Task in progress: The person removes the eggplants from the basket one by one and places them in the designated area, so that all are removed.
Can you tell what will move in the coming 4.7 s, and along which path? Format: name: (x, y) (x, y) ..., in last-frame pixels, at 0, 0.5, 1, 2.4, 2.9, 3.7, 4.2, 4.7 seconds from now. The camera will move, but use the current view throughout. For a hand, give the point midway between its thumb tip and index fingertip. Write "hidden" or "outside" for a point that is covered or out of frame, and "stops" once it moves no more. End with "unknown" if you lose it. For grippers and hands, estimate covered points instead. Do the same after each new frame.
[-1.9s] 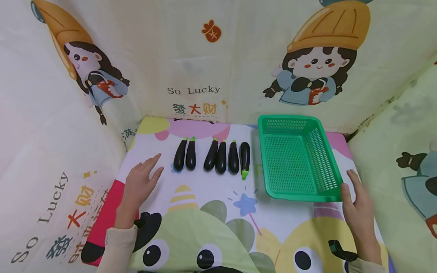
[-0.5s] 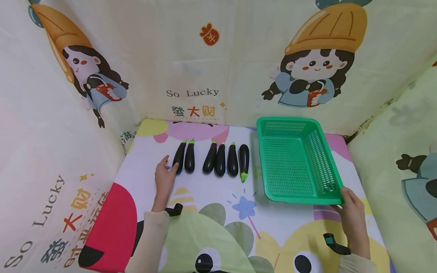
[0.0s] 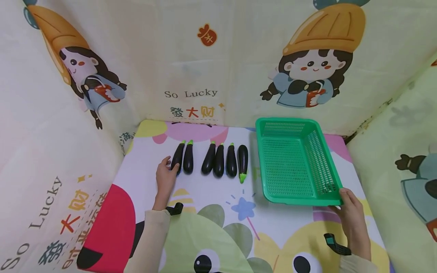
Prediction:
dark purple eggplant: (178, 158) (177, 157) (184, 151) (257, 157) (281, 164) (296, 177) (293, 186) (288, 190)
left hand: (171, 161) (171, 161) (178, 158) (247, 155) (272, 162) (291, 175) (289, 184) (286, 187)

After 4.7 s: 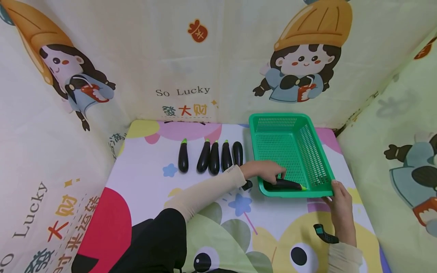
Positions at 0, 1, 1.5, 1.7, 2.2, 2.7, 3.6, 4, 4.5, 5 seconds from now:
dark purple eggplant: (203, 156) (203, 156) (203, 156) (203, 156) (203, 156) (203, 156) (206, 153) (206, 152) (206, 152) (214, 146)
left hand: (281, 182) (280, 183) (284, 181) (285, 179) (259, 166) (224, 151) (205, 155) (204, 156) (203, 155) (209, 149)

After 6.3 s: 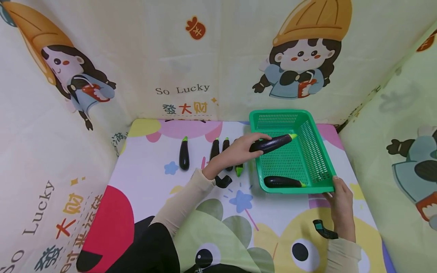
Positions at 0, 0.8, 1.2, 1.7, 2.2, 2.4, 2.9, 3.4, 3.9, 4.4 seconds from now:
dark purple eggplant: (272, 144) (287, 155) (289, 157) (284, 161) (282, 166) (282, 166) (282, 167) (285, 164) (278, 163) (278, 163)
left hand: (269, 145) (286, 156) (287, 157) (281, 162) (279, 164) (279, 164) (278, 167) (286, 162) (279, 159) (256, 153)

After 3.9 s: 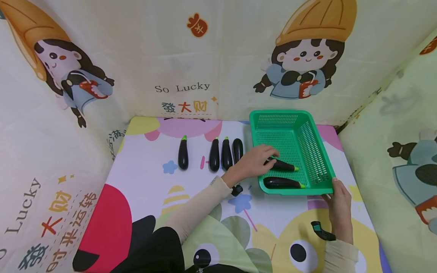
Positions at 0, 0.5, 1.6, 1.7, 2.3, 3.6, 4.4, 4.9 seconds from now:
dark purple eggplant: (214, 155) (214, 155) (211, 149) (210, 149) (208, 148) (234, 139) (269, 133) (286, 139)
left hand: (279, 161) (256, 154) (215, 150) (214, 151) (209, 153) (229, 142) (265, 132) (279, 139)

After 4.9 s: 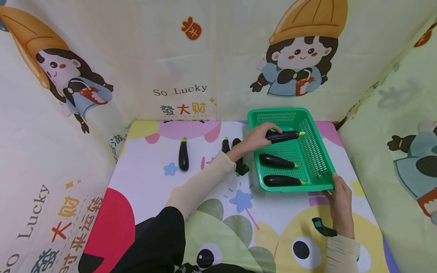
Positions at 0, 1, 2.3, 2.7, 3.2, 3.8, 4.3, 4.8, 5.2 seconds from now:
dark purple eggplant: (283, 136) (281, 143) (280, 153) (280, 154) (281, 154) (275, 155) stops
left hand: (277, 137) (278, 143) (278, 156) (279, 158) (280, 156) (281, 148) (273, 143) (254, 141) (236, 141)

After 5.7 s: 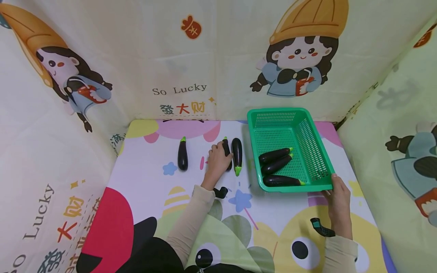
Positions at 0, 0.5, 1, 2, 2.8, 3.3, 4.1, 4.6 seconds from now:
dark purple eggplant: (227, 152) (226, 152) (224, 153) (235, 135) (265, 120) (280, 125) (280, 132) (277, 137)
left hand: (227, 148) (226, 151) (224, 150) (234, 131) (263, 120) (276, 125) (280, 132) (279, 138)

